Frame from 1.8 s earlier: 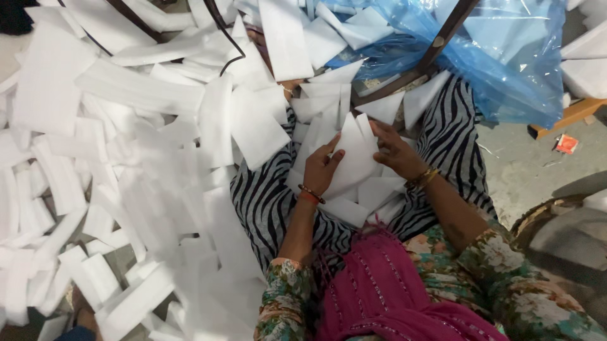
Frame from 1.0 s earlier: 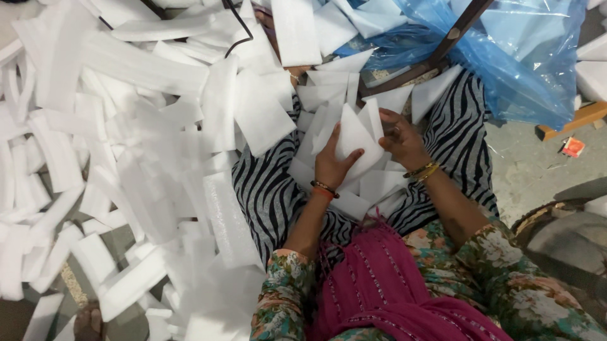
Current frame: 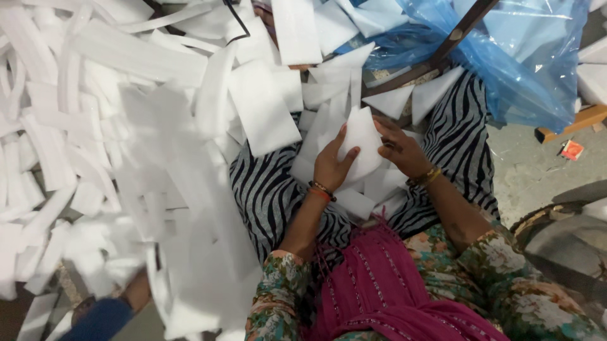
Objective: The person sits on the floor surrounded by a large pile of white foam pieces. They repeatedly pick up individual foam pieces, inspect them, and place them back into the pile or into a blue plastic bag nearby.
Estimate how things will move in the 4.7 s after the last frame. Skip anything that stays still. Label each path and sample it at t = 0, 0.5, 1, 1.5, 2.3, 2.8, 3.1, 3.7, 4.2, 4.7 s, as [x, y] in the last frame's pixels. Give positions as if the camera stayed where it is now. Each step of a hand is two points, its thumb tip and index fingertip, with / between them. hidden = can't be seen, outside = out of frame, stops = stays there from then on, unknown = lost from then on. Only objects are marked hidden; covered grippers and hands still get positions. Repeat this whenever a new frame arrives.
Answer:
white foam corner piece: [361, 145] [361, 146] [361, 147] [392, 105] [406, 35] [366, 146] [364, 157] [352, 139] [370, 123] [367, 136]
left hand: [359, 149]/[344, 124] [349, 144]/[341, 128] [349, 144]/[344, 127] [373, 107]/[378, 84] [388, 19]/outside [359, 142]/[347, 124] [358, 147]/[346, 128] [334, 139]/[320, 122] [355, 141]/[339, 124] [355, 146]/[350, 123]
right hand: [378, 150]/[374, 122] [377, 154]/[373, 127] [379, 154]/[373, 127] [409, 122]/[403, 87] [425, 73]/outside [372, 144]/[378, 117] [385, 130]/[377, 117] [385, 133]/[393, 105] [391, 126]/[409, 98] [384, 137]/[382, 112]

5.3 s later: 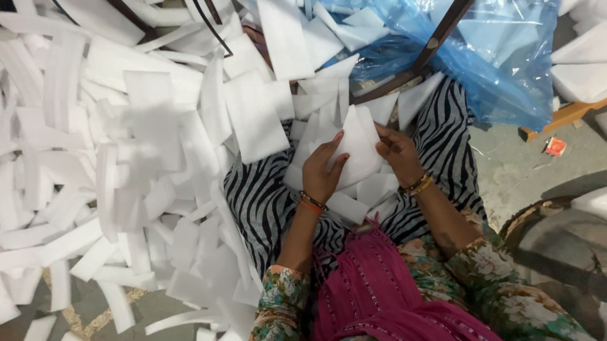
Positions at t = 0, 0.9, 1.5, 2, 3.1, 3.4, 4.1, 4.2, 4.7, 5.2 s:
white foam corner piece: [358, 145] [370, 9] [360, 134] [336, 160] [340, 167] [341, 168] [349, 166] [349, 166] [351, 166] [356, 165]
left hand: [348, 155]/[342, 131] outside [353, 147]/[335, 120] [327, 147]/[316, 151] [323, 148]/[322, 139] [324, 147]/[316, 130] [333, 146]/[327, 134] [334, 146]/[327, 134] [345, 151]/[345, 146] [351, 154]/[350, 147]
right hand: [377, 145]/[372, 127] outside [363, 146]/[372, 109] [341, 178]/[335, 152] [346, 179]/[333, 157] [347, 176]/[335, 155] [357, 160]/[354, 137] [357, 160]/[355, 136] [356, 157]/[354, 137] [360, 152]/[360, 136]

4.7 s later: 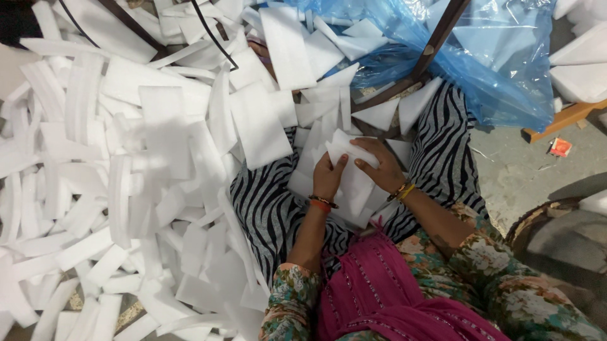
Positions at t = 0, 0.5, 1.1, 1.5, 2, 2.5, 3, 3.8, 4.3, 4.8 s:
white foam corner piece: [351, 170] [356, 169] [357, 169] [349, 163] [339, 169] [344, 169] stops
left hand: [345, 156]/[345, 151] [351, 159]/[350, 152] [353, 159]/[347, 149] [340, 155]/[332, 148] [336, 154]/[334, 155] [336, 150]/[334, 151] [335, 148]/[329, 150] [334, 147]/[328, 148] [337, 148]/[332, 150] [313, 152]/[320, 151]
right hand: [356, 161]/[353, 142] [360, 156]/[359, 141] [359, 155]/[360, 141] [347, 175]/[346, 148] [343, 182]/[338, 160] [356, 161]/[349, 150] [372, 152]/[366, 151] [368, 151]/[364, 147] [372, 150]/[367, 153] [415, 222]/[386, 253]

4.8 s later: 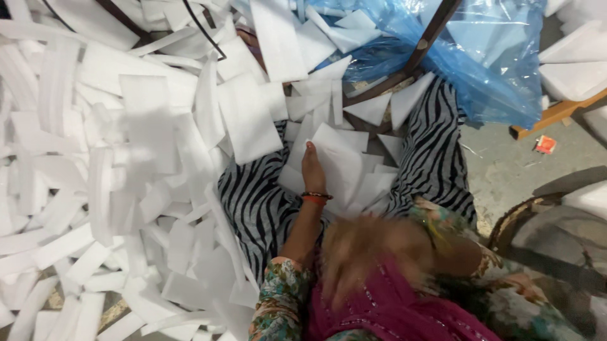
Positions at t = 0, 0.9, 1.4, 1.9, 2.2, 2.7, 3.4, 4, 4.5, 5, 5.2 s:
white foam corner piece: [338, 163] [340, 162] [327, 134] [370, 134] [356, 141] [349, 144] [349, 146] [365, 129] [374, 41] [367, 20] [378, 56]
left hand: [307, 143]/[314, 141] [309, 141]/[320, 140] [306, 138]/[303, 131] [341, 166]/[349, 157] [344, 147]/[331, 131] [346, 152]/[329, 126] [344, 150]/[332, 127] [354, 129]/[350, 108] [369, 19]/outside outside [368, 35]/outside
right hand: [414, 219]/[384, 250] [452, 241]/[435, 270] [404, 110]/[394, 124] [392, 117]/[375, 111] [370, 134]/[373, 110] [363, 138]/[359, 119] [363, 138]/[357, 121] [386, 125]/[372, 111] [484, 40]/[411, 1] outside [390, 81]/[415, 6]

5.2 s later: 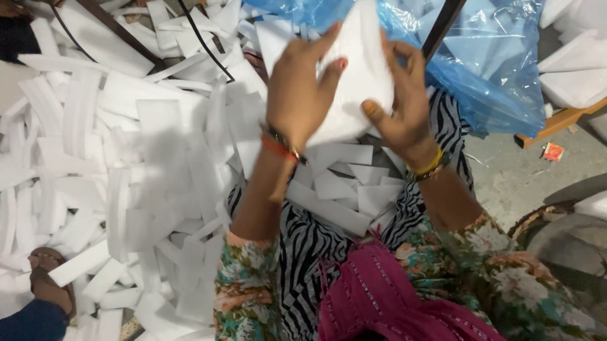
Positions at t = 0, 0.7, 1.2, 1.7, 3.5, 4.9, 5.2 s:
white foam corner piece: [353, 81] [326, 186] [325, 182] [336, 174] [485, 88] hidden hidden
wide white foam rectangle: [247, 135] [247, 135] [247, 135] [247, 135] [247, 135] [245, 106] [330, 108]
left hand: [343, 63]/[336, 23] [316, 168]/[318, 174] [306, 160]/[311, 159] [321, 162]/[331, 157] [329, 171]/[327, 159] [264, 144]/[251, 126] [316, 165]/[329, 139]
right hand: [363, 103]/[381, 36] [330, 191]/[319, 169] [329, 187]/[325, 160] [346, 160]/[339, 150] [485, 122]/[493, 111] [391, 115]/[395, 115] [394, 110]/[398, 112]

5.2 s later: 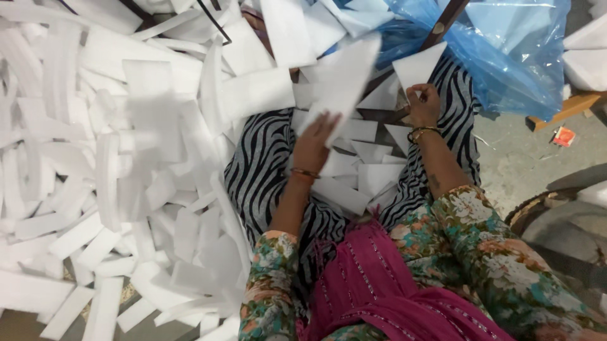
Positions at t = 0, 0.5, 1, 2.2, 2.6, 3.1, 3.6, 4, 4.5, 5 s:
white foam triangle: [417, 68] [414, 61] [359, 128] [364, 139] [372, 112] [380, 103] [359, 120] [348, 135] [349, 131] [353, 130]
wide white foam rectangle: [341, 83] [347, 102] [334, 131] [334, 135] [334, 135] [334, 135] hidden hidden hidden hidden
short white foam strip: [304, 95] [304, 95] [304, 95] [295, 111] [288, 109] [304, 118] [334, 107] [323, 106] [320, 118] [314, 118]
left hand: [321, 144]/[336, 117] [336, 135]/[337, 130] [322, 130]/[330, 124] [315, 135]/[306, 137] [277, 121]/[274, 116] [321, 136]/[295, 131] [336, 144]/[323, 133] [332, 134]/[317, 129] [326, 128]/[317, 113] [329, 124]/[318, 101]
right hand: [407, 88]/[411, 91] [401, 89]/[415, 76] [366, 135]/[368, 110] [371, 143]/[371, 122] [379, 122]/[388, 98] [385, 117]/[398, 96] [368, 131]/[373, 103] [355, 149]/[354, 119] [359, 145]/[356, 116] [361, 147]/[359, 112]

